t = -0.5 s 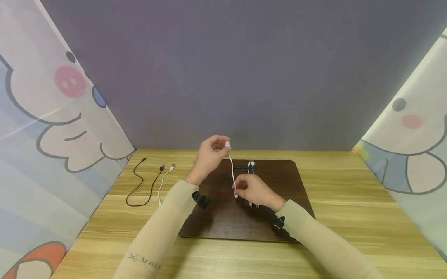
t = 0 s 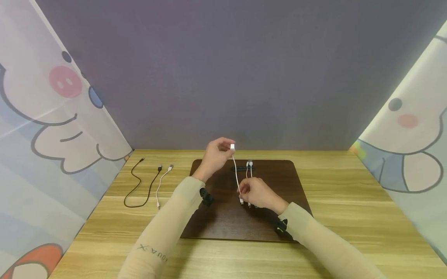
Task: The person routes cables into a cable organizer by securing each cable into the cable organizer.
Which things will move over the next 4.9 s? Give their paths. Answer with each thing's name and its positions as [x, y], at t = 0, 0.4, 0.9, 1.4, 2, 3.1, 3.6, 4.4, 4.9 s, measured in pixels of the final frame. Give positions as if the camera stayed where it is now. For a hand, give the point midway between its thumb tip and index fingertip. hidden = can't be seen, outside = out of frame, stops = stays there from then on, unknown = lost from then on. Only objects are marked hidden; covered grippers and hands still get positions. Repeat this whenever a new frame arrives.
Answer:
left hand: [234, 147] [237, 148] [241, 151] [243, 155] [244, 160] stops
right hand: [241, 199] [244, 199] [245, 200] [244, 201] [247, 203] [246, 205] stops

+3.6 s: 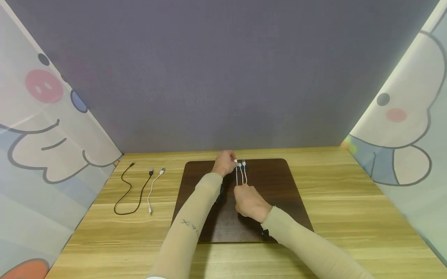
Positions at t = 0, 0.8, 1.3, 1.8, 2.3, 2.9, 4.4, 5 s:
left hand: [236, 163] [236, 163] [236, 163] [231, 159] [221, 161] [201, 164] [160, 175] [166, 171]

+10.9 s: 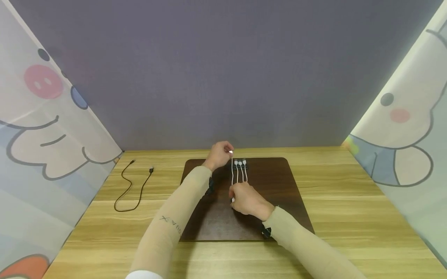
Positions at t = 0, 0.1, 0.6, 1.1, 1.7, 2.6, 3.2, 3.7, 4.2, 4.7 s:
black USB cable: [115, 207] [115, 207] [115, 207] [115, 207] [115, 207] [115, 207] [115, 207] [115, 207] [124, 178] [124, 178]
left hand: [232, 153] [232, 154] [232, 159] [232, 160] [229, 158] [204, 164] [169, 167] [154, 164] [150, 173] [157, 171]

